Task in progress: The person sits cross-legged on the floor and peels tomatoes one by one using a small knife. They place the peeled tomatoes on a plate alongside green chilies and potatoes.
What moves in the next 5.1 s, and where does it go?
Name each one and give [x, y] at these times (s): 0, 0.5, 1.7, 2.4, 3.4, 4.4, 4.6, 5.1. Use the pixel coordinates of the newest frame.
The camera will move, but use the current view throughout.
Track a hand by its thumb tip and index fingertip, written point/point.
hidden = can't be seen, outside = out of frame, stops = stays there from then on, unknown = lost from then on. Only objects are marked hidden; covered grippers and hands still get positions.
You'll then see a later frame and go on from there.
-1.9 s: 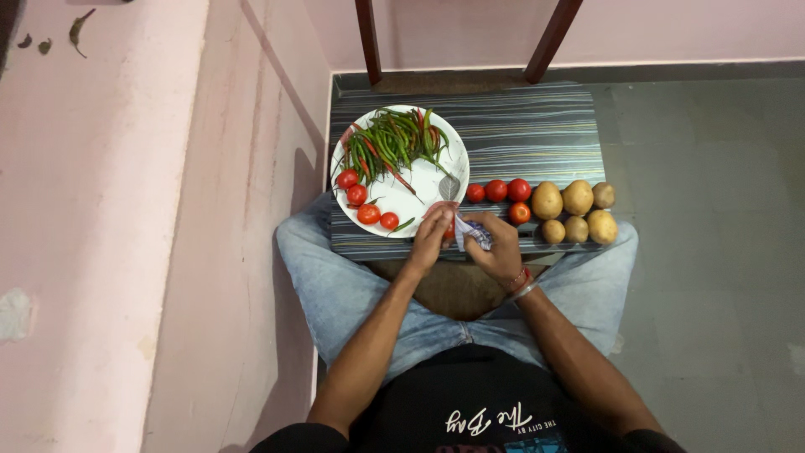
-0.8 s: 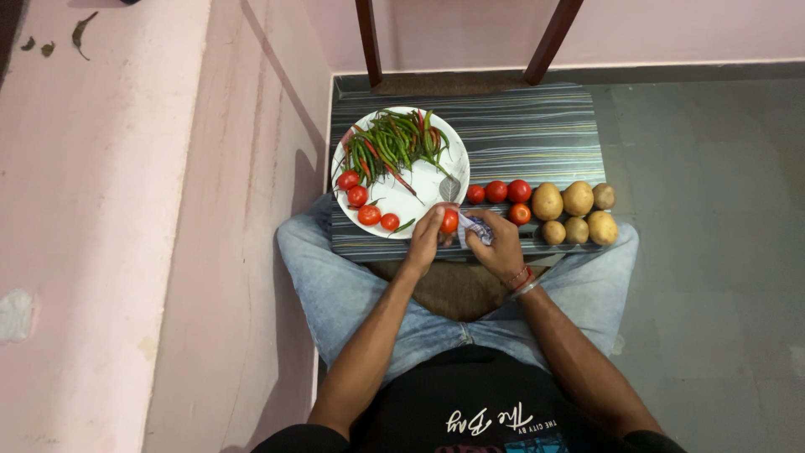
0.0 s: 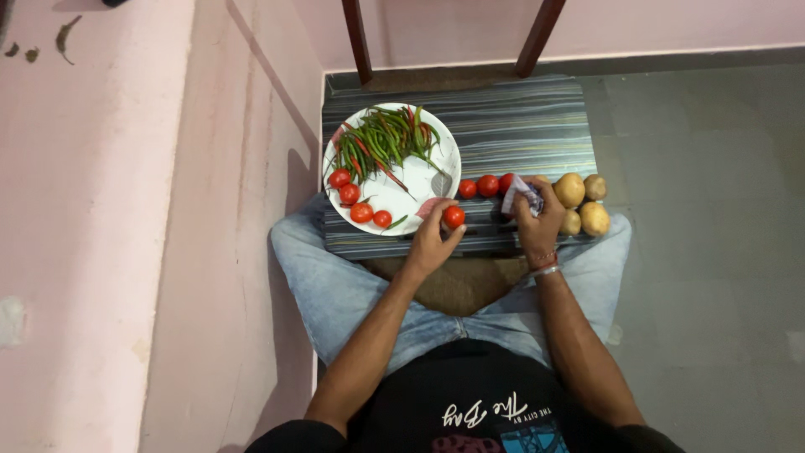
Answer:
white and blue patterned cloth: [522, 196] [551, 176] [550, 190] [541, 197] [538, 196] [534, 201] [509, 213] [498, 218]
red tomato: [454, 216] [494, 203] [506, 204] stops
small orange-red tomato: [382, 219] [382, 219] [382, 219] [382, 219] [382, 219] [448, 199] [481, 192] [480, 204]
left hand: [464, 227]/[454, 202] [495, 215]/[487, 194] [509, 221]/[505, 192] [392, 176]/[380, 166] [386, 199]/[372, 196] [448, 187]/[452, 191] [481, 178]/[485, 188] [477, 195]/[479, 207]
right hand: [520, 195]/[520, 185] [550, 174]/[551, 162] [549, 188]/[552, 176] [541, 194]/[543, 183] [537, 194]/[539, 184] [532, 200]/[534, 187] [507, 215]/[509, 199] [493, 220]/[496, 203]

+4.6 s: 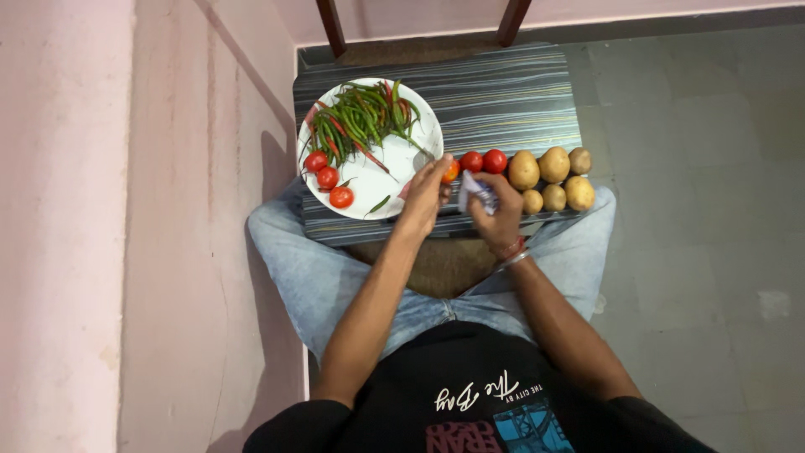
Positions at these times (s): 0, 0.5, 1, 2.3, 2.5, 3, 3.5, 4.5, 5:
white and blue patterned cloth: [475, 193] [464, 198] [467, 194] [428, 224] [434, 220] [440, 217] [447, 213] [465, 198] [461, 204]
small orange-red tomato: [449, 171] [448, 183] [447, 196] [367, 183] [372, 203] stops
red tomato: [327, 177] [327, 177] [327, 177] [327, 177] [328, 176] [332, 174] [341, 161] [443, 200] [437, 199]
left hand: [447, 156]/[453, 166] [444, 174]/[448, 187] [442, 179]/[449, 186] [378, 186]/[363, 175] [367, 178]/[345, 167] [347, 175]/[317, 169] [349, 163]/[327, 160] [431, 189]/[443, 193] [427, 188]/[441, 193]
right hand: [474, 194]/[475, 176] [459, 200]/[461, 182] [462, 196]/[463, 179] [424, 231]/[418, 211] [430, 227]/[425, 206] [435, 222]/[433, 201] [441, 218]/[439, 198] [459, 198]/[461, 182] [455, 206]/[454, 189]

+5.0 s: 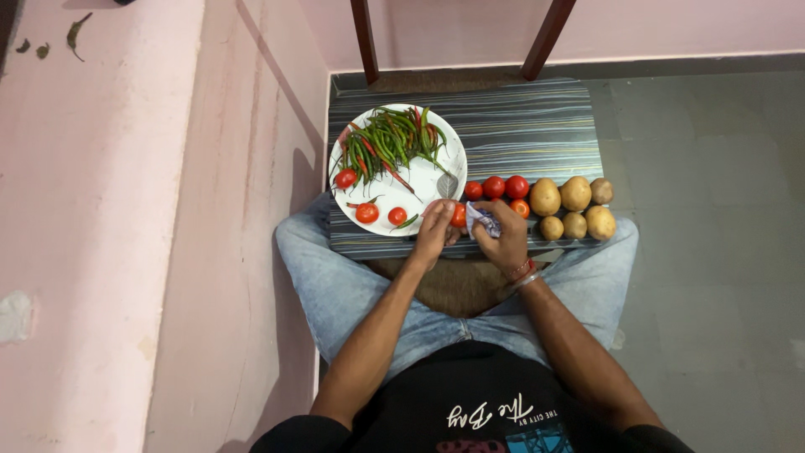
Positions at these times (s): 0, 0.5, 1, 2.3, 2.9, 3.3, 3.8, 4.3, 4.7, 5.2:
white and blue patterned cloth: [482, 220] [465, 234] [478, 226] [473, 233] [459, 244] [479, 225] [463, 236] [477, 224] [471, 232] [464, 237]
right hand: [476, 222]/[475, 206] [462, 239]/[459, 220] [475, 228]/[474, 212] [468, 237]/[468, 218] [455, 249]/[452, 231] [473, 227]/[474, 211] [460, 244]/[457, 224] [474, 227]/[474, 209] [467, 234]/[467, 216] [462, 242]/[460, 222]

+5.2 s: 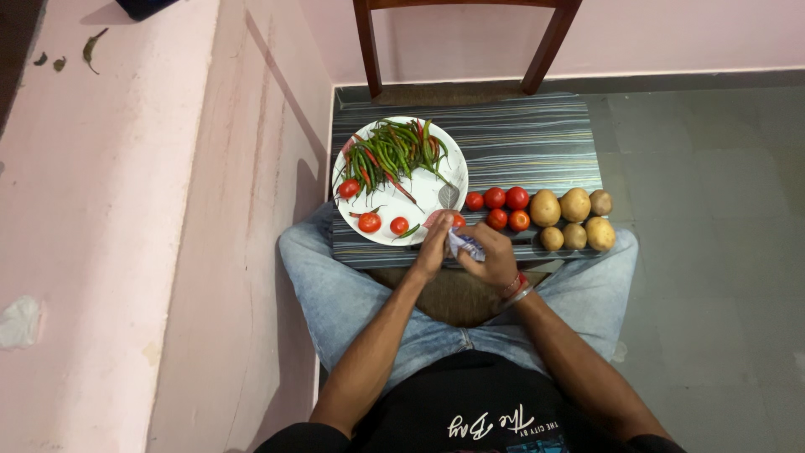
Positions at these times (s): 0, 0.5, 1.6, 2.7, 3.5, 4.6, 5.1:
white and blue patterned cloth: [464, 244] [478, 230] [461, 245] [468, 239] [464, 240] [475, 230] [459, 242]
right hand: [462, 249]/[460, 229] [474, 233]/[475, 214] [458, 250]/[458, 229] [464, 242]/[463, 222] [461, 244]/[460, 223] [470, 233]/[472, 213] [457, 249]/[456, 227]

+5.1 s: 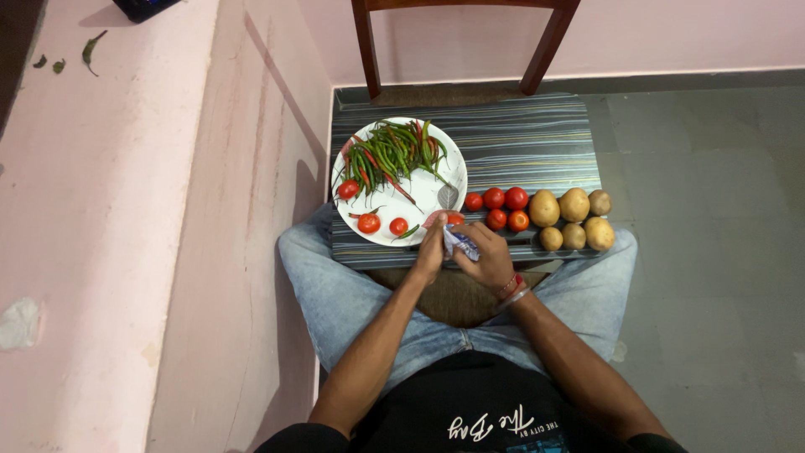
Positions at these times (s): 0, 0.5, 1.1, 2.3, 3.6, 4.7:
white and blue patterned cloth: [459, 243] [474, 230] [463, 240] [471, 235] [467, 241] [462, 243]
right hand: [457, 250]/[456, 228] [470, 232]/[472, 214] [459, 245]/[458, 225] [468, 237]/[468, 218] [462, 244]/[461, 225] [457, 248]/[456, 227]

